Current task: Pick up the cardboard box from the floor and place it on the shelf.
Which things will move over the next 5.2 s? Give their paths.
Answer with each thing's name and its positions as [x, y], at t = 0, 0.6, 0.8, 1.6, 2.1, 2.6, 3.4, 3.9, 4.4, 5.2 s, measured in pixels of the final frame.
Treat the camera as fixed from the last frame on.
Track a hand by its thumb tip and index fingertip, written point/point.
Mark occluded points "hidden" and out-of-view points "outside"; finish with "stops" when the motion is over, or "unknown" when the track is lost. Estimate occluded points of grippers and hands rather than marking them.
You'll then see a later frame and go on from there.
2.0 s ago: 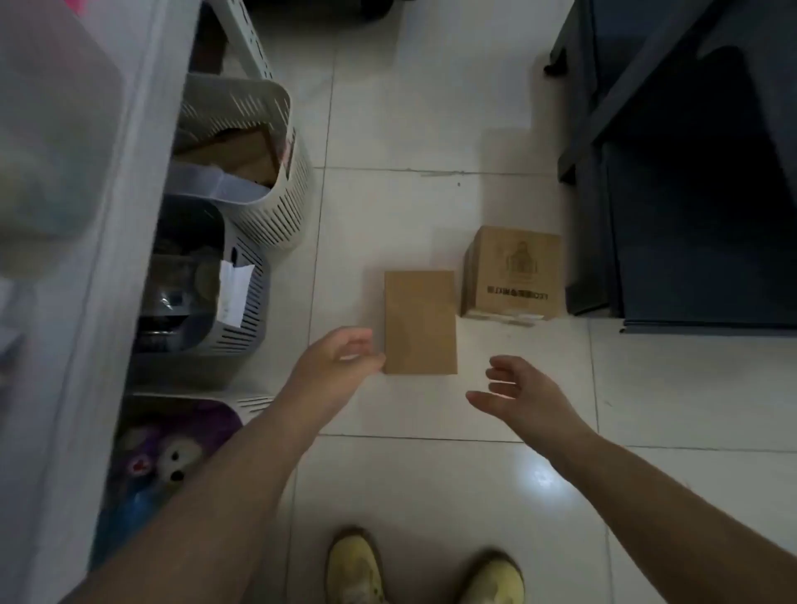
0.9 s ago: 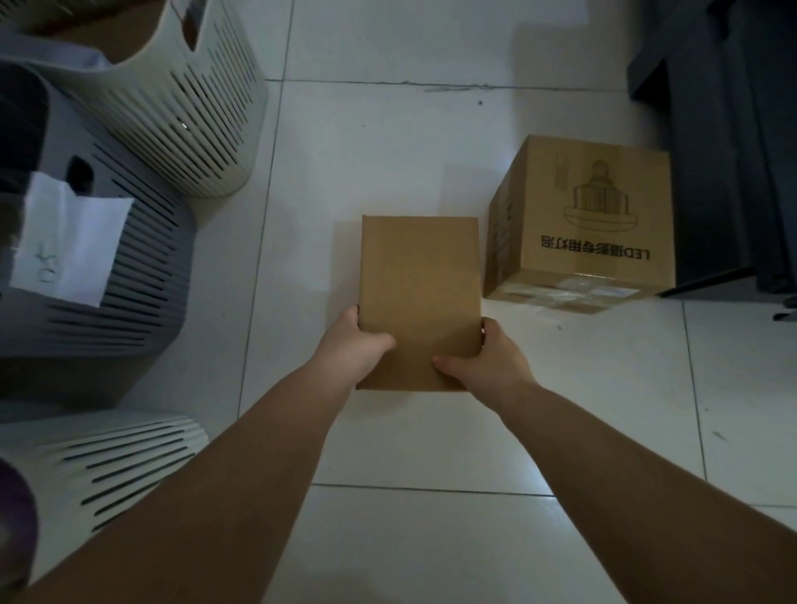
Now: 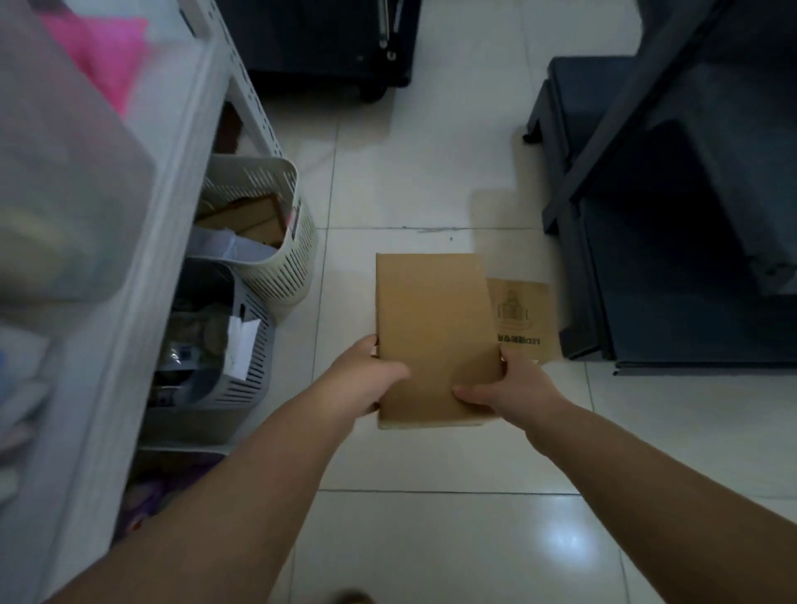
plain brown cardboard box with shipping label: [437, 339] [651, 5] hidden hidden hidden hidden hidden hidden hidden hidden
left hand: [412, 369]/[402, 335] [526, 158]/[508, 54] unknown
right hand: [446, 392]/[477, 354] [613, 301]/[640, 222] unknown

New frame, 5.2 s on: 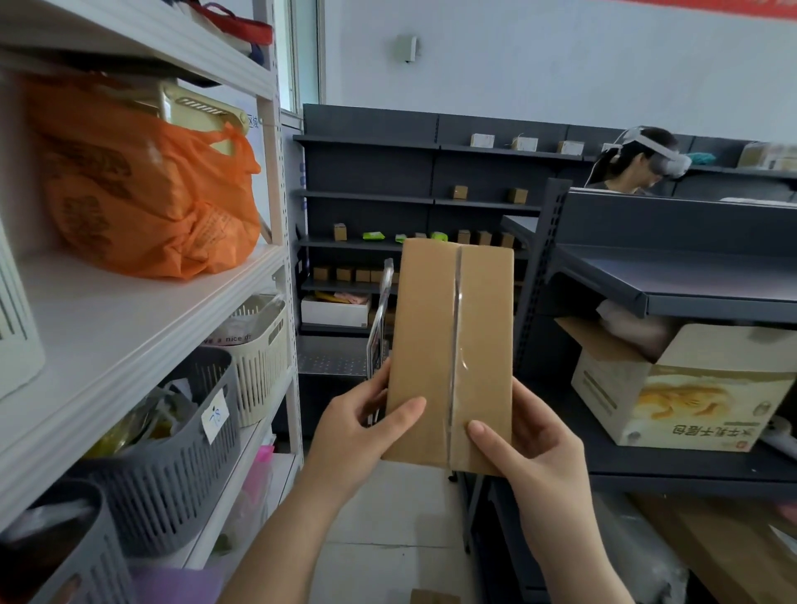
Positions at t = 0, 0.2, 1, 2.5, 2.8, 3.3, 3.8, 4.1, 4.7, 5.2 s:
plain brown cardboard box with shipping label: [452, 355] [452, 357] [460, 357] [441, 370] [436, 367] [422, 363] [408, 362] [421, 364] [507, 383] [595, 410]
left hand: [427, 405]/[412, 361] [429, 406]/[417, 361] [414, 409]/[423, 368] [394, 419]/[379, 362] [387, 418]/[374, 367] [371, 415]/[367, 366] [357, 413]/[356, 365] [365, 409]/[371, 371] [442, 430]/[442, 373] [489, 460]/[500, 388]
right hand: [470, 434]/[492, 375] [507, 398]/[498, 366] [524, 403]/[538, 361] [470, 377]/[505, 315] [467, 359]/[477, 304] [455, 462]/[462, 386] [466, 485]/[470, 417] [473, 488]/[494, 404] [532, 516]/[567, 424] [614, 571]/[665, 472]

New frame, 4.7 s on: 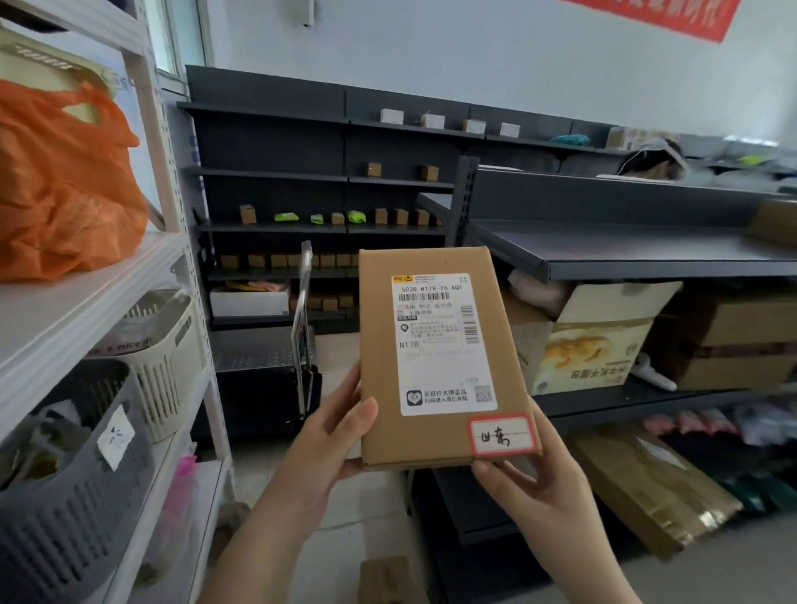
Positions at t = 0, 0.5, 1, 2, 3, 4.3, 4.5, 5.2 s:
plain brown cardboard box with shipping label: [441, 357] [519, 372] [651, 381] outside outside outside outside outside
left hand: [385, 413]/[377, 355] [434, 435]/[435, 363] [604, 467]/[556, 365] outside outside outside outside outside
right hand: [473, 477]/[496, 388] [544, 508]/[576, 416] [689, 517]/[709, 432] outside outside outside outside outside

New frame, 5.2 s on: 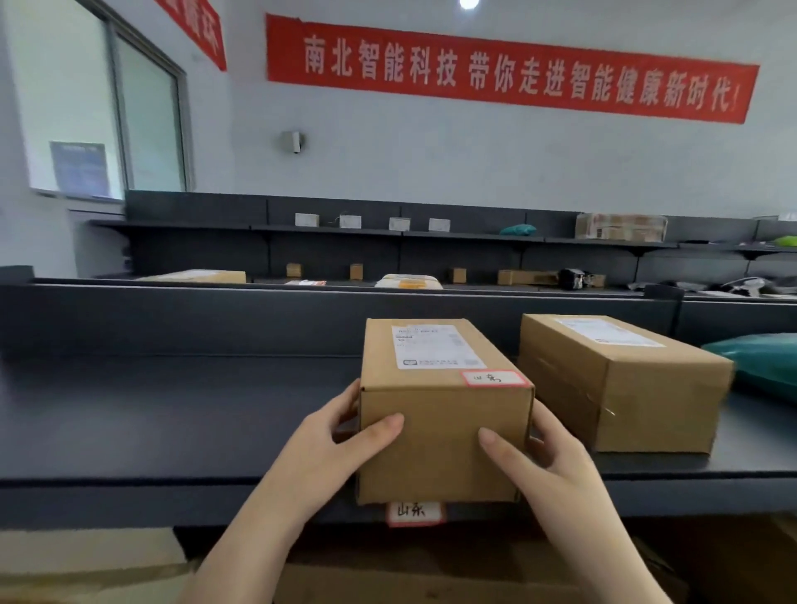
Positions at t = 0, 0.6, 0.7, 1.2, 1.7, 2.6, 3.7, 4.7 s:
plain brown cardboard box with shipping label: [438, 408] [420, 377] [417, 372] [412, 371] [394, 378] hidden hidden hidden
left hand: [403, 406]/[395, 376] [391, 383]/[378, 357] [389, 379]/[377, 354] [380, 376]/[366, 347] [273, 392]/[256, 332] unknown
right hand: [479, 433]/[487, 380] [447, 393]/[458, 357] [444, 387]/[455, 355] [441, 386]/[454, 350] [374, 402]/[425, 318] outside unknown

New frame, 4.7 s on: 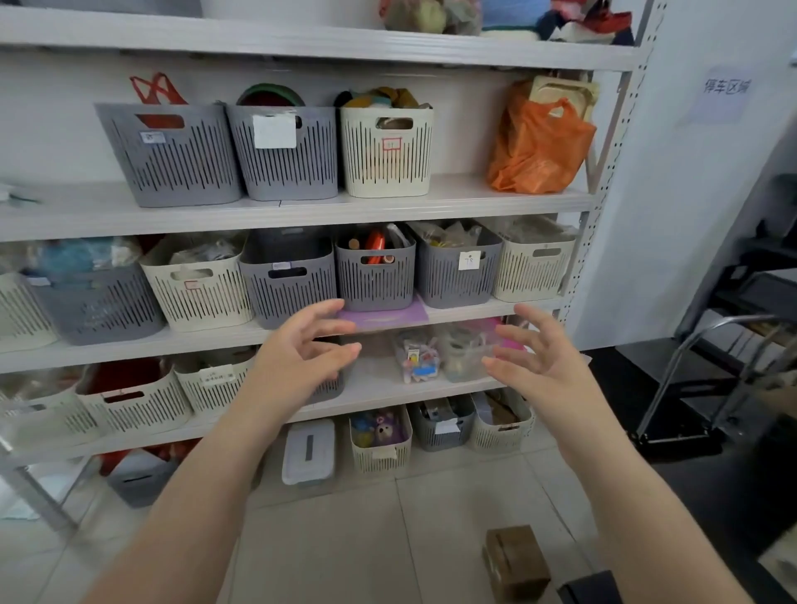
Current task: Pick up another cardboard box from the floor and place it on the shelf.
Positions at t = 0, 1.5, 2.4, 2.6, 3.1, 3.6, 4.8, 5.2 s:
printed LED bulb cardboard box: [516, 563] [516, 563] [516, 563] [516, 563] [516, 563] [516, 563] [521, 544] [537, 503]
left hand: [358, 344]/[348, 296] [400, 269]/[407, 249] [477, 315]/[487, 298] [482, 330]/[493, 316] [502, 376]/[517, 368] [490, 465]/[505, 460] [501, 534]/[507, 523] [515, 493]/[520, 483]
right hand: [479, 357]/[508, 299] [461, 294]/[488, 273] [534, 354]/[572, 345] [533, 371]/[572, 365] [525, 404]/[563, 407] [514, 480]/[546, 491] [498, 538]/[517, 555] [512, 500]/[534, 512]

